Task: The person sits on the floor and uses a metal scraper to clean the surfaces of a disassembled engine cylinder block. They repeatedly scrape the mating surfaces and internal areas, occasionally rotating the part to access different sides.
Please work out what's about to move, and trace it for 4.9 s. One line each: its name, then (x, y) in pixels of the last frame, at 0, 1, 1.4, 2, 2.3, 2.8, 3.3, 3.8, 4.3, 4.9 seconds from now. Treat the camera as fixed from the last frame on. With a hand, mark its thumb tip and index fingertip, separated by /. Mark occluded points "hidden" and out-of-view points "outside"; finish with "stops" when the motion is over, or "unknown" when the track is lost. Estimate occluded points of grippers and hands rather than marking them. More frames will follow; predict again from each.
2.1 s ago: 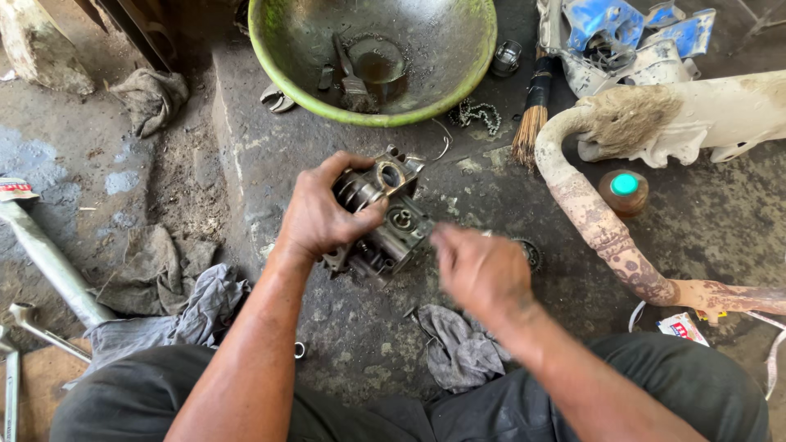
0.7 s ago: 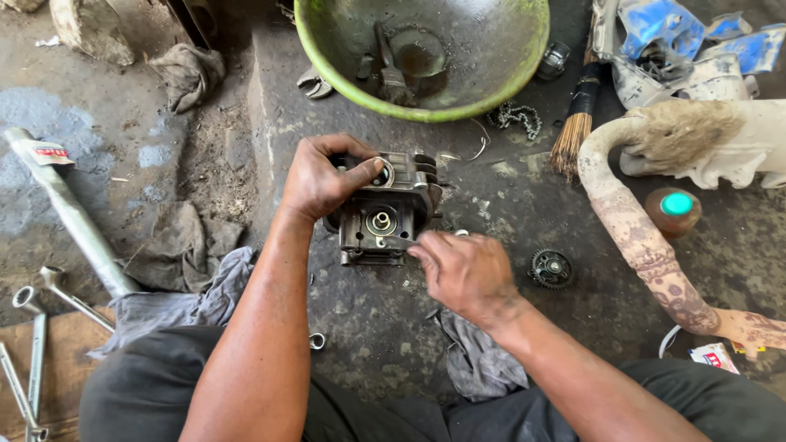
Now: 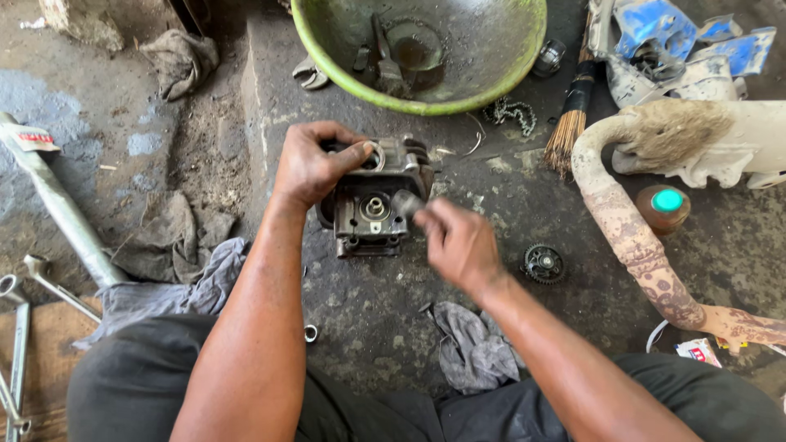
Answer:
metal engine cylinder head: (375, 199) (374, 201) (372, 203) (423, 210) (424, 203) (416, 200) stops
flat metal scraper blade: (409, 205) (418, 204) (418, 208) (467, 212) (461, 212) (477, 204) (443, 208) (458, 187) (455, 178) (455, 179)
left hand: (368, 152)/(361, 148) (365, 150)/(361, 149) (365, 152)/(360, 151) (429, 152)/(420, 150) (426, 148)/(410, 145) (419, 149)/(401, 143) (420, 121)/(410, 149) (403, 118)/(407, 141) stops
right hand: (429, 217)/(429, 226) (423, 214)/(426, 226) (419, 215)/(423, 232) (483, 224)/(488, 220) (477, 237)/(480, 234) (490, 208)/(475, 182) (453, 230)/(436, 212) (472, 198)/(468, 198) (480, 181)/(454, 173) (468, 194)/(449, 185)

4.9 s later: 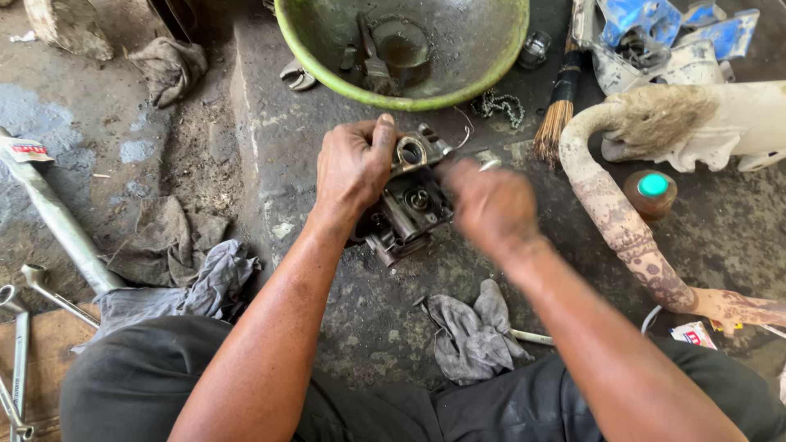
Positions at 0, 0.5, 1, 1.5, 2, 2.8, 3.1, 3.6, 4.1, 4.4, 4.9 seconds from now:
flat metal scraper blade: (445, 172) (445, 169) (433, 175) (413, 180) (439, 169) (423, 182) (442, 173) (515, 249) (503, 207) stops
small grey rag: (473, 335) (473, 335) (473, 335) (473, 335) (473, 335) (473, 335) (473, 335) (473, 335) (533, 205) (422, 179) (482, 285)
left hand: (386, 116)/(392, 139) (385, 123)/(392, 144) (388, 118)/(397, 144) (388, 115)/(396, 135) (382, 115)/(392, 135) (387, 116)/(398, 132) (388, 118)/(396, 137) (381, 115)/(392, 141) (381, 115)/(390, 133) (387, 119)/(392, 134) (412, 128)/(399, 129)
right hand: (458, 186)/(438, 179) (467, 181)/(443, 168) (459, 183)/(436, 167) (470, 191)/(443, 176) (469, 190)/(441, 173) (469, 189)/(443, 168) (467, 192)/(441, 171) (473, 315)/(496, 298) (553, 169)/(567, 187) (412, 222)/(430, 201) (476, 259)/(486, 248)

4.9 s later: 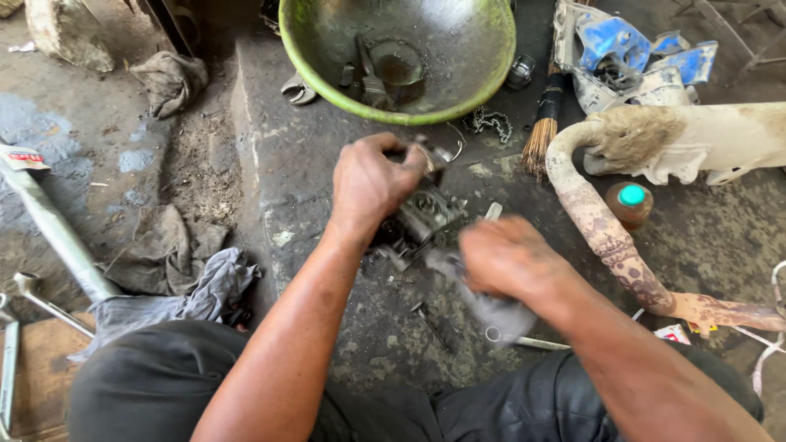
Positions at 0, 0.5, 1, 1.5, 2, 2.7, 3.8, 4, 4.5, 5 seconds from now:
flat metal scraper blade: (491, 216) (491, 216) (491, 216) (491, 216) (488, 243) (478, 229) (466, 207) (467, 212) (462, 214) (458, 213)
small grey rag: (484, 297) (430, 230) (430, 233) (452, 254) (431, 353) stops
right hand: (476, 273)/(485, 262) (424, 268)/(412, 229) (434, 266)/(431, 227) (496, 293)/(467, 273) (479, 227)/(506, 231) (481, 235)/(483, 233) (475, 214)/(476, 213) (478, 216)/(481, 221) (475, 212)/(473, 214) (473, 217)/(474, 221)

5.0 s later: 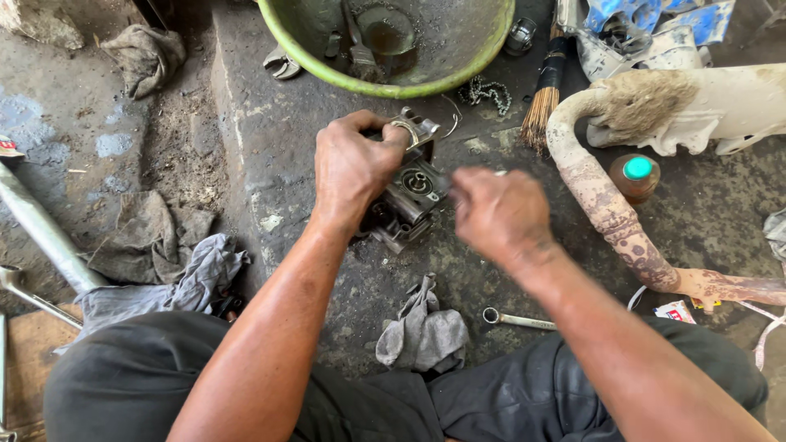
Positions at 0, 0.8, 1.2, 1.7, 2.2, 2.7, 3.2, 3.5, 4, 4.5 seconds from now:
metal engine cylinder head: (403, 184) (403, 185) (404, 185) (405, 183) (407, 181) (406, 181) (407, 180) (407, 178) (380, 176) (381, 182)
flat metal scraper blade: (447, 187) (447, 186) (447, 187) (455, 183) (456, 182) (443, 187) (460, 179) (446, 180) (455, 189) (406, 183)
left hand: (394, 125)/(388, 125) (392, 126)/(389, 125) (391, 127)/(389, 126) (389, 126)/(386, 125) (390, 127)/(388, 127) (393, 124)/(390, 123) (386, 128)/(388, 127) (389, 128)/(389, 123) (354, 130)/(368, 117) (373, 139)/(375, 121)
right hand: (464, 190)/(465, 195) (464, 191)/(465, 198) (461, 192)/(463, 199) (467, 194)/(466, 186) (471, 190)/(466, 189) (453, 196)/(452, 196) (465, 183)/(472, 189) (465, 191)/(464, 200) (454, 190)/(450, 176) (432, 188)/(435, 197)

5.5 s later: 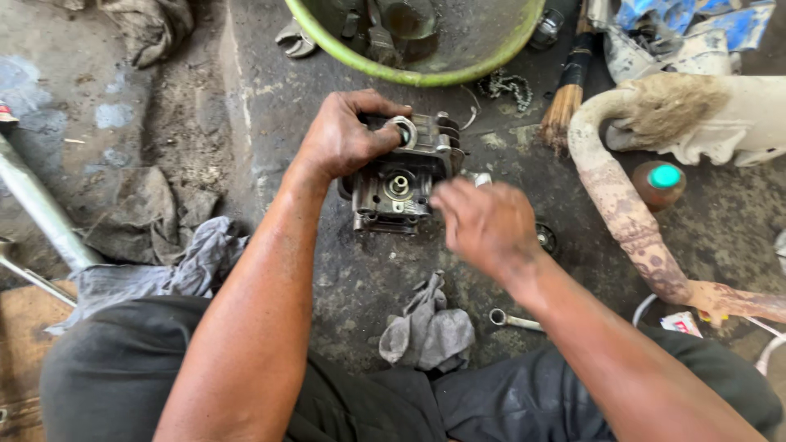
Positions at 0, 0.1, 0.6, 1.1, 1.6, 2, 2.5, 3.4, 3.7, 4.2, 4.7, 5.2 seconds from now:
metal engine cylinder head: (398, 174) (398, 175) (396, 175) (399, 177) (396, 173) (400, 171) (402, 163) (397, 167) (397, 169) (399, 167) (396, 158) (397, 159)
flat metal scraper blade: (430, 199) (429, 174) (434, 189) (431, 206) (434, 186) (462, 249) stops
small grey rag: (427, 330) (427, 330) (427, 330) (427, 330) (427, 330) (427, 330) (401, 193) (396, 222) (463, 205) (434, 270) (436, 189) (439, 154)
left hand: (399, 132)/(403, 114) (397, 134)/(404, 112) (391, 133)/(402, 111) (396, 134)/(402, 114) (394, 130)/(398, 110) (397, 124)/(388, 80) (398, 125)/(387, 110) (396, 123)/(386, 107) (397, 124)/(385, 110) (398, 120)/(384, 104) (390, 107)/(373, 90) (395, 103)/(374, 91)
right hand: (443, 198)/(440, 206) (440, 178)/(442, 190) (441, 190)/(441, 204) (442, 206)/(442, 215) (438, 203)/(446, 220) (432, 317)/(438, 277) (405, 224)/(422, 166) (404, 251)/(393, 217) (477, 225)/(465, 207) (433, 237)/(442, 237) (429, 219)/(430, 198) (454, 175)/(449, 135)

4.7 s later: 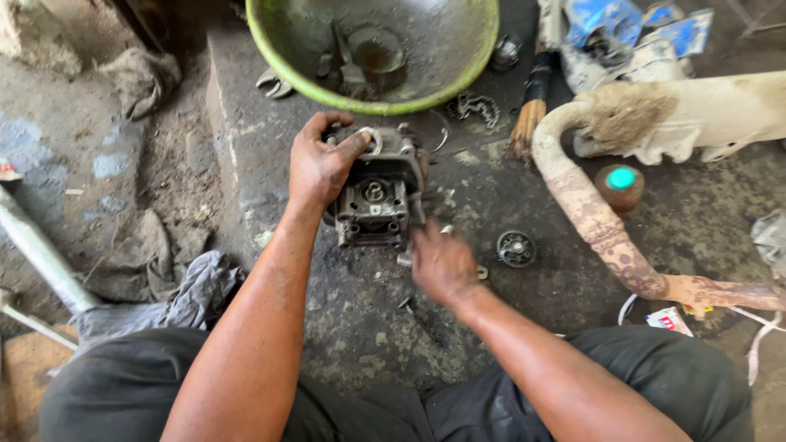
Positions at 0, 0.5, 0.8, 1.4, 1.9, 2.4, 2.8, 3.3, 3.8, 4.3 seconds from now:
flat metal scraper blade: (445, 266) (445, 266) (445, 266) (441, 194) (451, 134) (447, 145) (484, 163) (458, 156) (486, 151) (490, 194)
small grey rag: (418, 211) (411, 180) (389, 396) (379, 353) stops
left hand: (365, 139)/(349, 124) (369, 135)/(350, 125) (361, 125)/(344, 114) (367, 124)/(349, 139) (362, 121)/(354, 128) stops
right hand: (416, 240)/(415, 220) (431, 197)/(423, 160) (422, 328)/(413, 303) (458, 233)/(449, 214) (461, 135)/(448, 135) (450, 146)/(448, 144) (458, 168)/(454, 173) (451, 164)/(449, 165) (448, 171)/(452, 180) (452, 180)/(450, 184)

